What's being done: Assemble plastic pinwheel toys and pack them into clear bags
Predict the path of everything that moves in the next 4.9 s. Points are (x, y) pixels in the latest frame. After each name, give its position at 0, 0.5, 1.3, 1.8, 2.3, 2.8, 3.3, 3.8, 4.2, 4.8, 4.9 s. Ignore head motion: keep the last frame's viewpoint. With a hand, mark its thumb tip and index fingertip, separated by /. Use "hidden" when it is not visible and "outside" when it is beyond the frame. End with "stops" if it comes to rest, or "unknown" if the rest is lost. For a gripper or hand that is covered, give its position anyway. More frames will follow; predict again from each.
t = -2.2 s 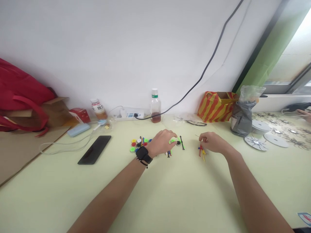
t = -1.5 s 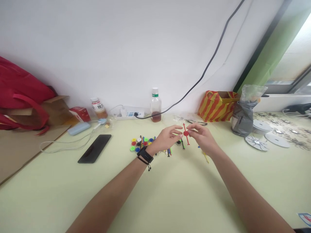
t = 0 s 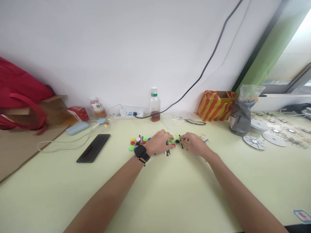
white plastic disc: hidden hidden (187, 129) (178, 136) (180, 139) (180, 149) (178, 146) stops
white plastic stick: hidden hidden (187, 128) (180, 135) (182, 136) (188, 138) (187, 142) stops
blue plastic disc: hidden hidden hidden hidden hidden hidden (202, 140) (192, 127) (176, 131) (178, 141) (176, 146)
blue plastic stick: (207, 140) (207, 140) (207, 140) (207, 140) (207, 140) (203, 141) (201, 142) (190, 125) (177, 132) (188, 132) (192, 136)
left hand: (176, 147)/(175, 142) (175, 146)/(181, 144) (179, 136)/(181, 129) (179, 138)/(182, 136) (182, 144)/(180, 144) (182, 150)/(183, 150) (178, 142)/(181, 138) (182, 140)/(183, 133) (179, 135)/(181, 133) (180, 145)/(178, 145) (181, 150)/(181, 150)
right hand: (184, 142)/(180, 141) (189, 138)/(185, 137) (189, 128)/(188, 128) (179, 136)/(179, 135) (183, 139)/(182, 140) (193, 138)/(190, 135) (205, 141)/(204, 141) (194, 129)/(195, 129) (179, 133)/(180, 134) (186, 137)/(184, 135) (187, 137)/(186, 135)

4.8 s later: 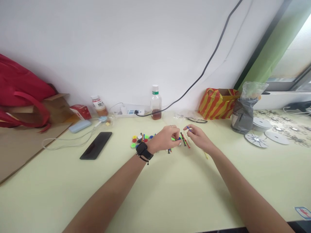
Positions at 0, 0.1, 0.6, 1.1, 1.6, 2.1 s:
blue plastic disc: (179, 138) (178, 144) (177, 151) (175, 148) stops
blue plastic stick: (190, 129) (194, 133) (192, 143) stops
yellow plastic stick: (206, 155) (206, 155) (197, 144) (189, 135) (185, 135) (188, 130)
left hand: (181, 142)/(180, 143) (182, 147)/(182, 147) (179, 152)/(180, 145) (185, 136)/(188, 130) (184, 133)/(187, 131) (183, 139)/(187, 136)
right hand: (187, 135)/(185, 133) (188, 135)/(187, 133) (202, 147)/(207, 145) (191, 133)/(189, 132) (183, 132)/(182, 134) (188, 135)/(186, 134)

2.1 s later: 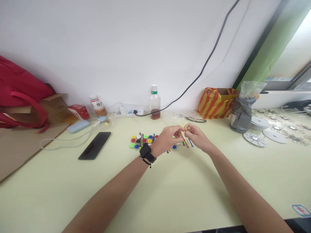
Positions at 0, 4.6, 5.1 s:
yellow plastic disc: (182, 133) (179, 147) (179, 147)
yellow plastic stick: (186, 129) (185, 147) (185, 147)

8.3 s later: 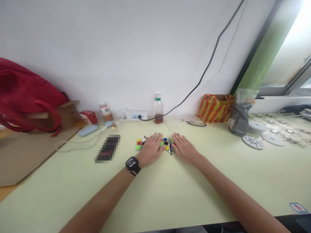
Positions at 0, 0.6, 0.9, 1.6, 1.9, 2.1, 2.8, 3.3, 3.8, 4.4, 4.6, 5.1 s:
blue plastic stick: (185, 147) (185, 147) (185, 147) (185, 147) (185, 147) (185, 147) (185, 147) (185, 147) (185, 147) (184, 146) (166, 163) (161, 166)
yellow plastic stick: hidden hidden hidden hidden (187, 148) (187, 146) (187, 145) (192, 139) (187, 143) (184, 140) (167, 155) (174, 144)
left hand: (164, 146)/(164, 136) (170, 143)/(169, 132) (152, 144)/(153, 134) (157, 145)/(159, 140) (160, 166)/(159, 169) (160, 165)/(160, 169) (161, 165)/(160, 169) (161, 165)/(160, 169) (162, 165)/(160, 169) (163, 159)/(163, 162) (163, 158)/(163, 156) (158, 164)/(162, 164)
right hand: (174, 145)/(172, 136) (174, 143)/(173, 134) (162, 148)/(161, 137) (182, 138)/(181, 138) (190, 145)/(187, 146) (190, 147)/(188, 147) (193, 147)/(192, 148) (197, 142)/(193, 141) (188, 146)/(187, 148) (185, 143)/(184, 145) (172, 156)/(169, 155) (179, 148)/(175, 144)

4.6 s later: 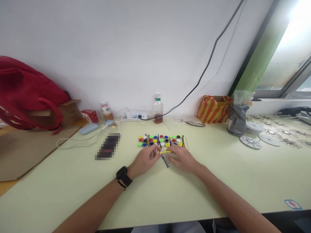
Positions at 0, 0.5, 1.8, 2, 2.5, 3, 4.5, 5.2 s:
blue plastic disc: (175, 144) hidden (161, 162) (161, 162) (163, 159) stops
yellow plastic disc: (180, 144) (180, 144) (180, 144) (180, 144) (180, 144) (180, 144) hidden (163, 150)
yellow plastic stick: (166, 152) (173, 142) (173, 152) (172, 155) (172, 156) (171, 156) (180, 143) (170, 152)
left hand: (162, 154)/(162, 153) (157, 161)/(160, 161) (162, 161)/(163, 161) (161, 162)/(162, 162) (162, 159)/(164, 159) (163, 161)/(163, 161) (158, 149)/(159, 148) (163, 151)/(164, 147)
right hand: (170, 153)/(168, 153) (178, 146)/(174, 143) (165, 155)/(170, 162) (166, 157)/(172, 163) (168, 156)/(174, 161) (169, 156)/(173, 160) (181, 144)/(179, 143) (168, 156)/(166, 154)

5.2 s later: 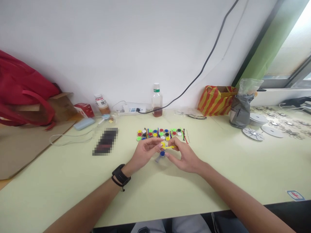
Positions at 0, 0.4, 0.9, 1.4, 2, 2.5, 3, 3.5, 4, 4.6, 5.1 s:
blue plastic disc: (162, 153) (162, 153) (162, 153) (161, 154) (191, 126) (201, 135) (203, 137) stops
blue plastic stick: (163, 157) (163, 157) (163, 157) (161, 153) (191, 125) (200, 135) (204, 136) stops
yellow plastic disc: (163, 144) (162, 143) (164, 148) (153, 137) (160, 146) (162, 149) (164, 150) (165, 157) (167, 154) (166, 151) (167, 151)
yellow plastic stick: (171, 147) (168, 140) (162, 149) (150, 138) (158, 147) (161, 150) (162, 152) (164, 157) (167, 156) (166, 149) (165, 151)
left hand: (163, 146)/(165, 142) (163, 147)/(164, 142) (166, 152)/(167, 146) (156, 139)/(155, 136) (162, 148)/(161, 145) (164, 151)/(164, 148) (166, 154)/(165, 150) (167, 159)/(167, 159) (167, 158)/(166, 155) (165, 153)/(164, 150) (166, 155)/(165, 150)
right hand: (169, 152)/(167, 149) (172, 142)/(165, 140) (166, 150)/(167, 146) (166, 156)/(161, 155) (193, 130)/(191, 130) (203, 138)/(201, 137) (180, 141)/(179, 142) (168, 158)/(170, 157) (170, 152)/(169, 150) (170, 147)/(175, 154) (167, 151)/(169, 153)

